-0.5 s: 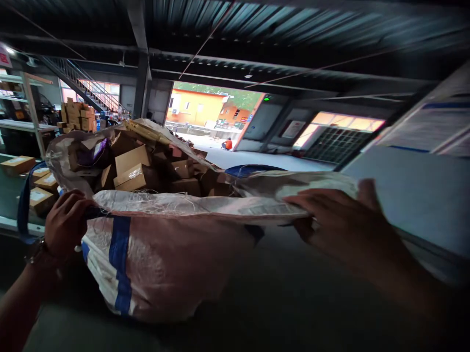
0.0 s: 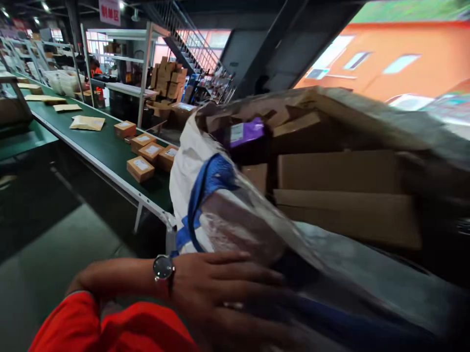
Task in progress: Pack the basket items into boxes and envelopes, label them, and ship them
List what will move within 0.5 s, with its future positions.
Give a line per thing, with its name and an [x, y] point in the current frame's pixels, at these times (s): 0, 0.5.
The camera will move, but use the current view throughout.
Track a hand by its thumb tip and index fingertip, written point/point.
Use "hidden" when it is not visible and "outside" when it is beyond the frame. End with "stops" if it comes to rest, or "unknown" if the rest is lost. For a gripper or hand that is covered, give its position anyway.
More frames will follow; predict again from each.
left hand: [254, 337]/[280, 311] [126, 203]/[126, 197]

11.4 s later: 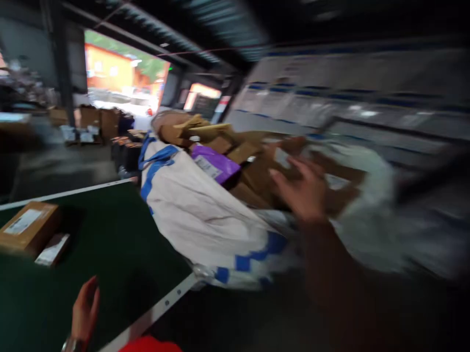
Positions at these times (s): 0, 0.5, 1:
large brown labeled box: [28, 227] [28, 227] [49, 218]
small flat box with white label: [53, 249] [53, 249] [72, 245]
left hand: [104, 284]/[102, 280] [14, 344]/[4, 333] [54, 232]/[25, 216]
right hand: [262, 166]/[259, 160] [89, 273]/[96, 257] [69, 262]/[72, 237]

